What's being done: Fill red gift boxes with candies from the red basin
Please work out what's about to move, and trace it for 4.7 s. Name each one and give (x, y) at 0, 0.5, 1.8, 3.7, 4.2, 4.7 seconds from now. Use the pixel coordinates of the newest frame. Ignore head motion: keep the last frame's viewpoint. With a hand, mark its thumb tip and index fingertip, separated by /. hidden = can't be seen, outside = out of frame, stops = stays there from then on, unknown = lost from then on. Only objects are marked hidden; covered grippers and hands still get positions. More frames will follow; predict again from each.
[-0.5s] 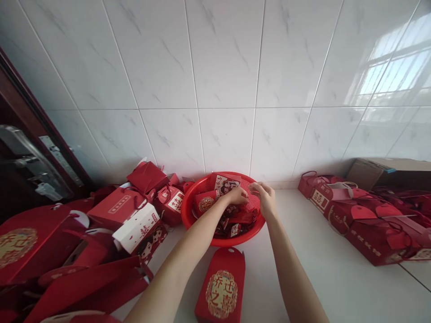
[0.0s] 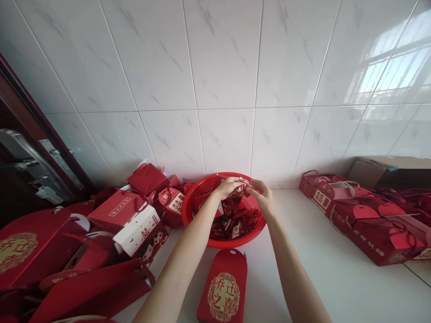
right hand: (246, 187)/(249, 182) (245, 190)/(247, 182) (247, 191)/(247, 181) (253, 178)/(252, 187) stops

